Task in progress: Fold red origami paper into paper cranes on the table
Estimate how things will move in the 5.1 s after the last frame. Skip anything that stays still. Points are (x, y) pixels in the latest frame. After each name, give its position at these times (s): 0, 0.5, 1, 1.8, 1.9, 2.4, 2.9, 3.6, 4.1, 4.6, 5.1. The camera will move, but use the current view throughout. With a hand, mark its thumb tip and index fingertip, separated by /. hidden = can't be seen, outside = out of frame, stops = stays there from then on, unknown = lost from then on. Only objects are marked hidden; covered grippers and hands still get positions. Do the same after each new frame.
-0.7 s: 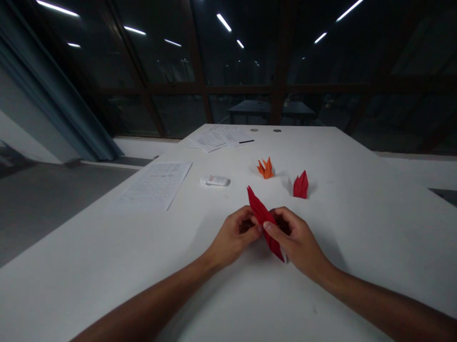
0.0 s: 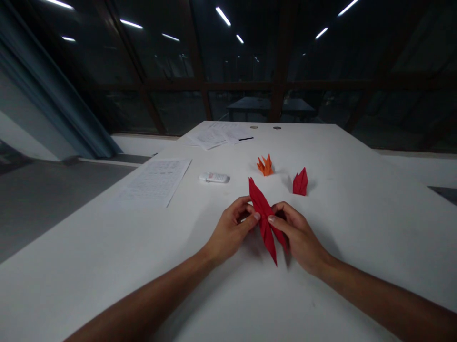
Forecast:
red origami paper: (266, 219) (262, 222) (260, 227) (260, 232) (261, 234) (262, 229) (261, 226) (264, 216) (263, 227) stops
left hand: (262, 214)/(261, 200) (259, 214)/(253, 191) (261, 221)/(266, 206) (257, 234)/(264, 212) (258, 234)/(263, 214) (261, 223)/(258, 212) (260, 223)/(259, 210) (256, 211)/(251, 198) (259, 212)/(257, 204) (254, 215)/(257, 206) (258, 232)/(260, 199)
right hand: (268, 217)/(271, 217) (267, 218)/(264, 206) (267, 217)/(273, 220) (266, 231)/(263, 210) (267, 233)/(262, 213) (268, 230)/(268, 221) (267, 224)/(270, 223) (273, 211)/(272, 192) (266, 218)/(278, 225) (273, 215)/(280, 225) (272, 220)/(282, 228)

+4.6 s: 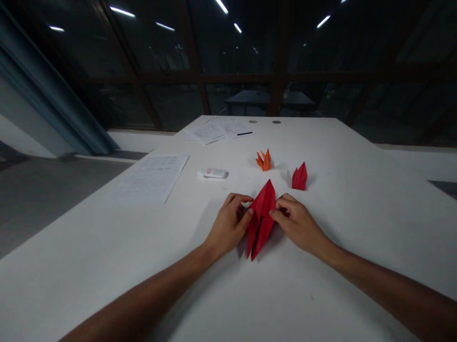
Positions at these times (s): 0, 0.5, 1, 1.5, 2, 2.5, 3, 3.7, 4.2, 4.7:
red origami paper: (261, 219) (260, 221) (259, 213) (259, 208) (263, 200) (259, 188) (264, 194) (272, 204) (266, 199) (269, 204)
left hand: (253, 210)/(256, 201) (257, 227)/(258, 195) (240, 213)/(246, 200) (230, 195)/(234, 186) (234, 201)/(228, 186) (226, 191)/(223, 183) (252, 230)/(237, 178) (252, 220)/(253, 211) (241, 198)/(243, 207) (242, 204)/(251, 197)
right hand: (271, 211)/(279, 221) (271, 215)/(280, 223) (280, 211)/(293, 217) (288, 204)/(295, 207) (291, 192)/(280, 193) (279, 193)/(275, 189) unknown

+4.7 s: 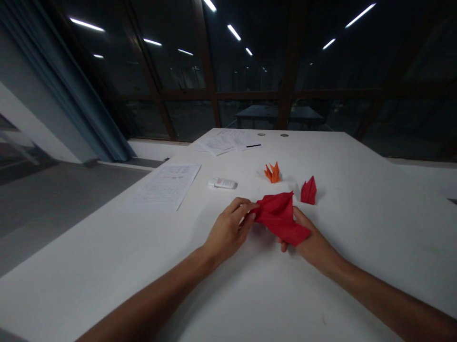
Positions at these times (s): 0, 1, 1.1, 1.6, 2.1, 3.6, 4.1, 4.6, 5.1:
red origami paper: (279, 216) (272, 211) (272, 210) (273, 212) (269, 213) (269, 216) (268, 203) (259, 205) (260, 233)
left hand: (253, 215)/(262, 208) (254, 216)/(245, 200) (254, 216)/(245, 201) (256, 220)/(245, 200) (249, 214)/(241, 199) (241, 205)/(246, 199) (237, 201)/(240, 194) (236, 205)/(241, 194) (250, 223)/(259, 205)
right hand: (273, 224)/(274, 215) (281, 220)/(284, 203) (281, 218)/(284, 201) (281, 216)/(280, 209) (279, 227)/(282, 226) (282, 235)/(282, 232) (286, 216)/(289, 212) (294, 202)/(296, 196) (269, 236)/(265, 223)

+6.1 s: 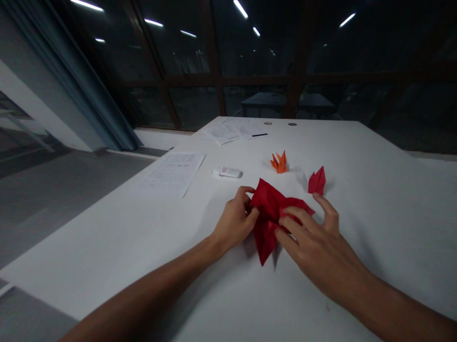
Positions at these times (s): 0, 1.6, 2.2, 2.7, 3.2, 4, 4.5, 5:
red origami paper: (271, 216) (269, 213) (269, 213) (268, 217) (269, 212) (265, 231) (261, 230) (274, 200)
left hand: (254, 208)/(257, 193) (248, 198)/(250, 187) (260, 216)/(255, 195) (252, 214)/(243, 185) (268, 232)/(275, 217) (256, 215)/(261, 200) (243, 205)/(257, 199) (240, 184)/(252, 180)
right hand: (287, 232)/(277, 235) (277, 255)/(267, 251) (280, 244)/(267, 234) (276, 251)/(272, 253) (272, 251)/(275, 251) (289, 222)/(273, 214) (294, 230)/(277, 227) (297, 203)/(297, 202)

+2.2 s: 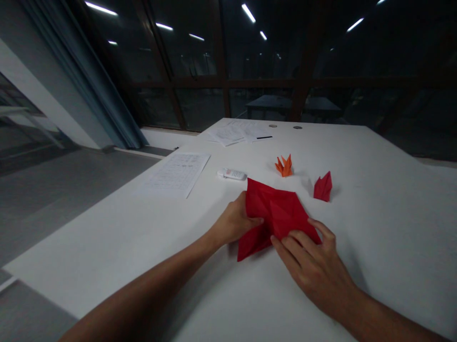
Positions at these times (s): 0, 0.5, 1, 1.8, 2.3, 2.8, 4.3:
red origami paper: (274, 218) (272, 222) (274, 217) (270, 237) (265, 235) (279, 205) (272, 211)
left hand: (265, 220)/(260, 199) (256, 218)/(247, 188) (273, 238)/(280, 222) (261, 220)/(266, 204) (248, 209)/(261, 202) (246, 188)/(257, 183) (267, 223)/(270, 217)
right hand: (285, 252)/(272, 240) (281, 258)/(277, 260) (277, 258)/(279, 258) (294, 228)/(278, 219) (299, 237)/(282, 233) (303, 209)/(303, 208) (306, 238)/(283, 213)

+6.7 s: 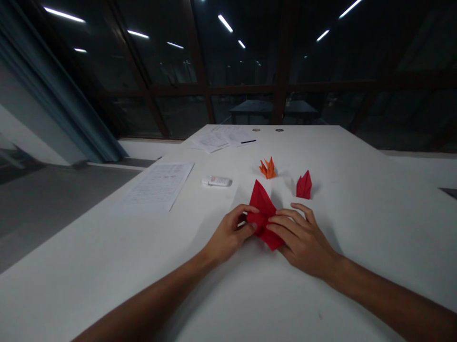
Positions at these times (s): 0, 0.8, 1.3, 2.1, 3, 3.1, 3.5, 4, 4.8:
red origami paper: (264, 218) (262, 213) (263, 210) (268, 209) (270, 223) (268, 214) (269, 214) (270, 219) (262, 230)
left hand: (259, 225)/(260, 215) (255, 225)/(257, 221) (255, 228)/(259, 222) (255, 219)/(255, 211) (254, 218)/(251, 203) (262, 224)/(260, 214) (268, 227)/(265, 223) (267, 225)/(267, 225) (254, 231)/(256, 205)
right hand: (277, 238)/(264, 230) (278, 231)/(267, 225) (274, 237)/(265, 227) (279, 218)/(279, 203) (269, 221)/(273, 224) (272, 216)/(272, 220) (270, 218)/(269, 222) (270, 218)/(268, 223) (268, 225)/(275, 236)

